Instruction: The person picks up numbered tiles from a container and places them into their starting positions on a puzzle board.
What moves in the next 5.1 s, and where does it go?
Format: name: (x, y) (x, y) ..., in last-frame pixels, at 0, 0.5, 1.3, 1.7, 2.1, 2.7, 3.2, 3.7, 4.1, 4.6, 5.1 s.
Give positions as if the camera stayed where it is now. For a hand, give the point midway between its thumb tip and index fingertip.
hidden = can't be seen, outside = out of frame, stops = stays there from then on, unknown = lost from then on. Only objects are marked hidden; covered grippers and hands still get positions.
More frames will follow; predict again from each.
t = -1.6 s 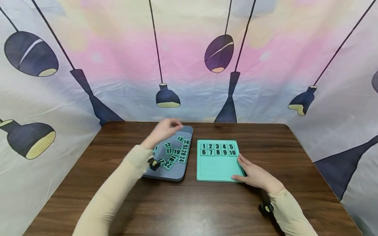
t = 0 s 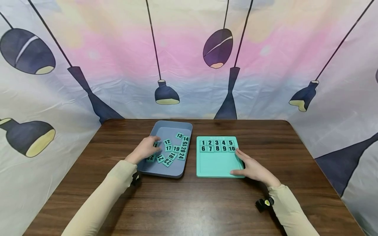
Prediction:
teal number tile 11: (155, 146) (161, 144) (171, 142) (200, 144) (210, 155) (205, 156) stops
teal number tile 12: (167, 142) (167, 142) (167, 142) (167, 142) (167, 142) (167, 142) (167, 142) (167, 142) (166, 141) (167, 140) (185, 122)
left hand: (156, 144) (151, 146) (167, 140) (197, 141) (207, 151) (206, 156) (202, 154) (176, 133) (162, 139) (162, 140) (180, 122)

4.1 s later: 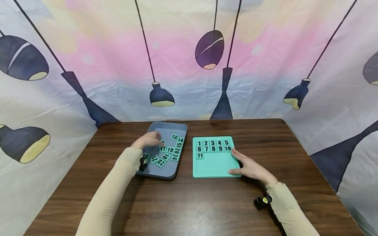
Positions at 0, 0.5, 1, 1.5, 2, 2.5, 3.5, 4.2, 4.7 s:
teal number tile 12: (162, 143) (163, 141) (180, 123) (210, 143) (212, 156) (210, 155) (207, 156) stops
left hand: (157, 141) (158, 141) (175, 123) (206, 142) (208, 155) (206, 154) (200, 153) (170, 126) (164, 134)

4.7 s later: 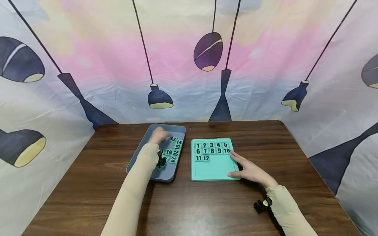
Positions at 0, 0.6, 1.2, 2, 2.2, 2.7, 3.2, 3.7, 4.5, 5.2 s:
teal number tile 13: (173, 139) (174, 139) (175, 137) (212, 152) (212, 158) stops
left hand: (162, 136) (168, 138) (170, 133) (209, 147) (210, 154) (212, 159) (210, 159) (185, 134) (174, 143) (181, 138)

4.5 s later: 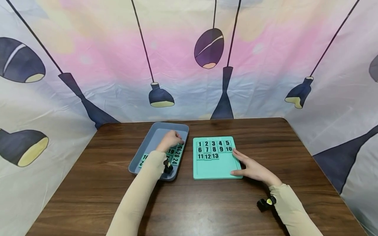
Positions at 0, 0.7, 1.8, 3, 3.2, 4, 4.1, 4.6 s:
teal number tile 14: (181, 142) (187, 141) (222, 155) stops
left hand: (176, 142) (182, 137) (218, 152) (209, 141) (190, 124) (182, 149) stops

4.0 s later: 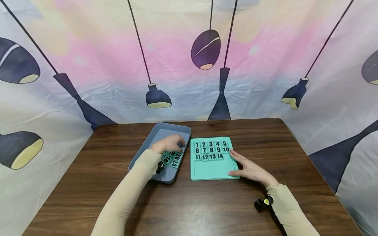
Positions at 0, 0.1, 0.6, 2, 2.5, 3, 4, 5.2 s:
teal number tile 15: (180, 150) (180, 150) (180, 150) (226, 146) (228, 156) stops
left hand: (179, 150) (179, 151) (178, 151) (222, 143) (225, 153) (225, 154) (200, 138) (140, 159)

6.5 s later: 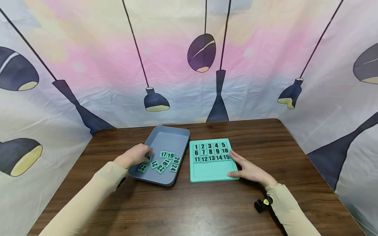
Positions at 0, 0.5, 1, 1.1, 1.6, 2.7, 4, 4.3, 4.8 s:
teal number tile 16: (148, 156) (154, 151) (154, 150) (154, 150) (167, 132) (201, 170) (197, 166) stops
left hand: (145, 160) (151, 153) (150, 152) (151, 150) (162, 133) (198, 172) (185, 150) (163, 142) (164, 156)

